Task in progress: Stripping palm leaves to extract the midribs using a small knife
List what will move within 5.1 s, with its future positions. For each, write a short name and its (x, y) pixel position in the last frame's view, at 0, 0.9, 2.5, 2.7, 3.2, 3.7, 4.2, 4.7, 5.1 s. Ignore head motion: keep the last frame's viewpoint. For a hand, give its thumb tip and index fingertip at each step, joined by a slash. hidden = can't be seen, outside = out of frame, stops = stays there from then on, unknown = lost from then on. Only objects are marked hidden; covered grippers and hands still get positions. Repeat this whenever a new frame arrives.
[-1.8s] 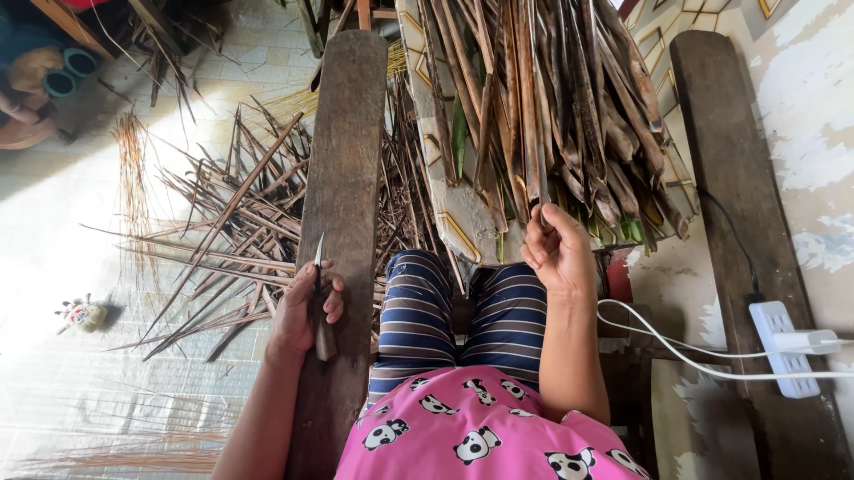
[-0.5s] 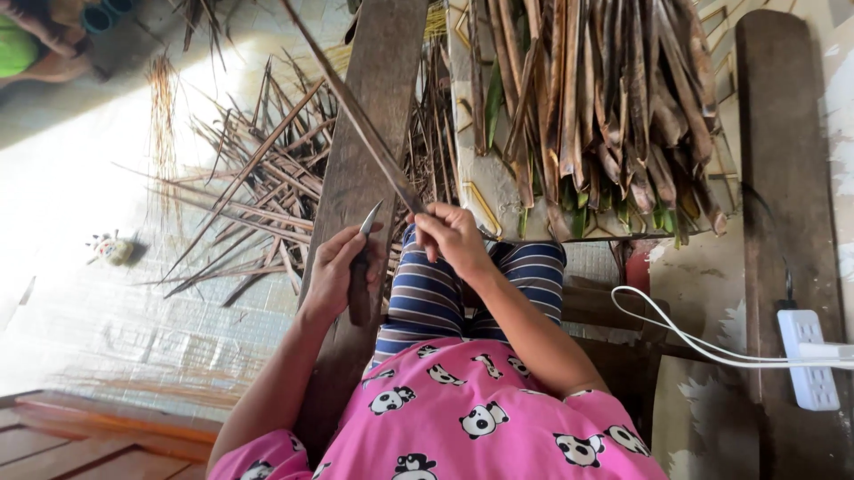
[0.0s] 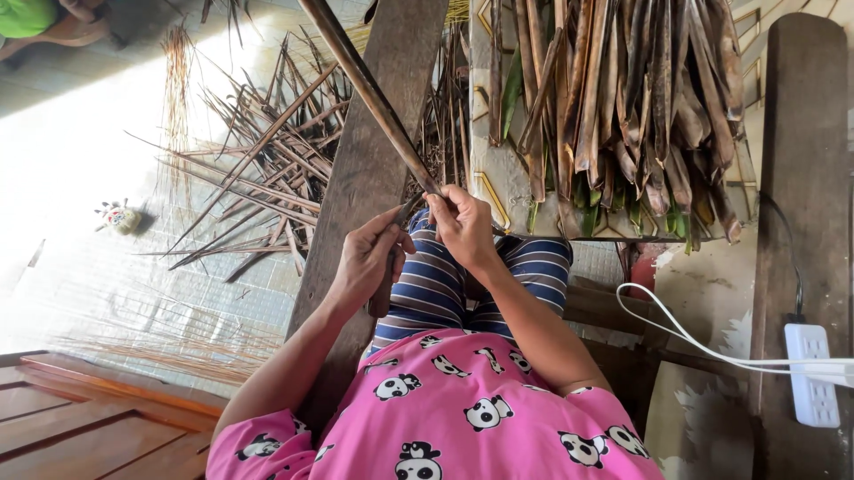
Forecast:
small knife with dark handle: (391, 256) (389, 263) (204, 148) (170, 139) (122, 110) (43, 100) (51, 143) (345, 246) (337, 241)
dried palm leaf with thin midrib: (371, 96) (341, 99) (301, 165) (298, 172) (309, 176) (309, 209) (367, 212) (362, 168) (304, 156)
left hand: (393, 229)/(405, 209) (393, 233)/(404, 210) (202, 109)/(208, 110) (172, 101)/(174, 105) (115, 68)/(116, 76) outside/(4, 40) (39, 73)/(50, 72) (373, 214)/(366, 238) (355, 214)/(352, 223)
right hand: (432, 198)/(426, 207) (425, 205)/(427, 205) (503, 309)/(499, 301) (534, 336)/(530, 327) (579, 355)/(574, 345) (582, 371)/(576, 371) (547, 363)/(540, 367) (417, 266)/(409, 257) (381, 229)/(384, 246)

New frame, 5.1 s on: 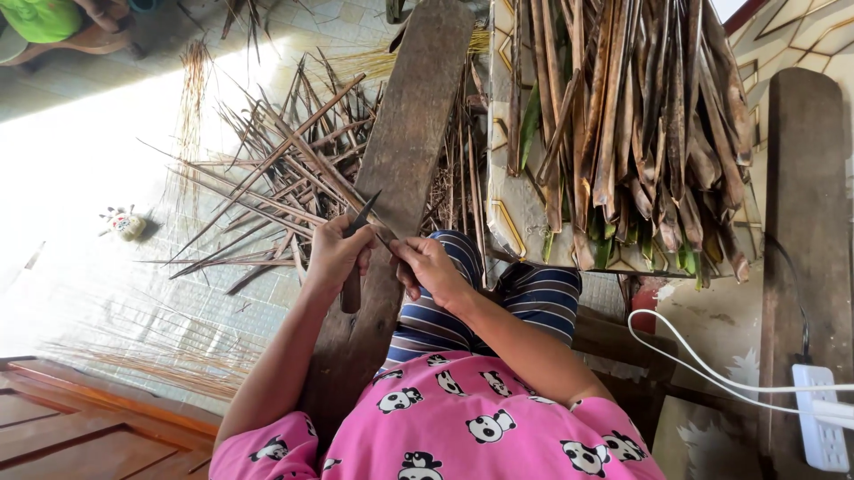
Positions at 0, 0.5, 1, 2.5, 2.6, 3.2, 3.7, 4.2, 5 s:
small knife with dark handle: (352, 253) (339, 238) (294, 242) (353, 219) (356, 222) (394, 248) (315, 197) (335, 202) (409, 235)
dried palm leaf with thin midrib: (327, 171) (223, 207) (166, 246) (369, 194) (374, 198) (413, 218) (436, 178) stops
brown palm leaf blade strip: hidden (363, 165) (337, 124) hidden hidden hidden hidden hidden hidden
left hand: (372, 229)/(367, 238) (346, 217)/(351, 227) (281, 215)/(289, 214) (358, 182)/(361, 189) (364, 185)/(366, 192) (418, 224)/(410, 239) (338, 193)/(325, 198) (354, 215)/(342, 215) (419, 201)/(427, 187)
right hand: (394, 244)/(397, 261) (396, 184)/(391, 200) (418, 137)/(409, 142) (550, 384)/(548, 382) (557, 391)/(556, 384) (425, 244)/(423, 242) (449, 212)/(447, 211) (441, 204)/(439, 197) (438, 199)/(438, 197)

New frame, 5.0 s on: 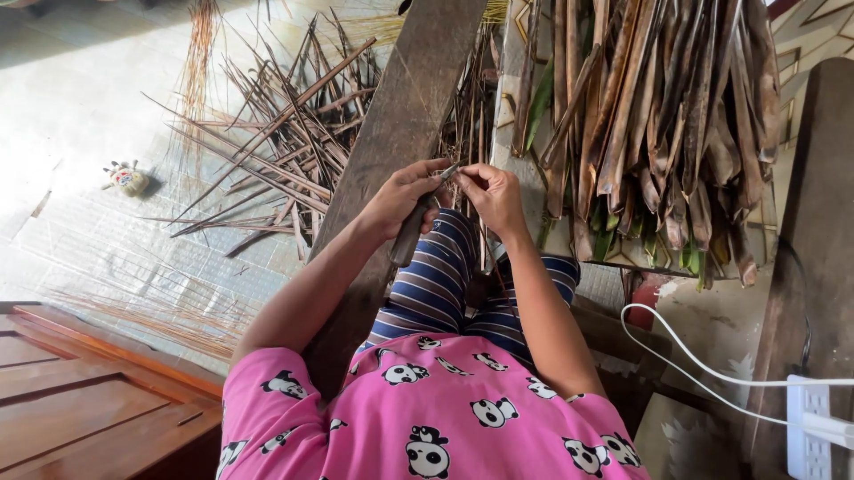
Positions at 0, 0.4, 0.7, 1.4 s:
small knife with dark handle: (422, 212) (423, 212) (426, 214) (399, 170)
left hand: (435, 178)/(445, 164) (441, 181)/(451, 168) (442, 181)/(449, 168) (413, 134)/(417, 120)

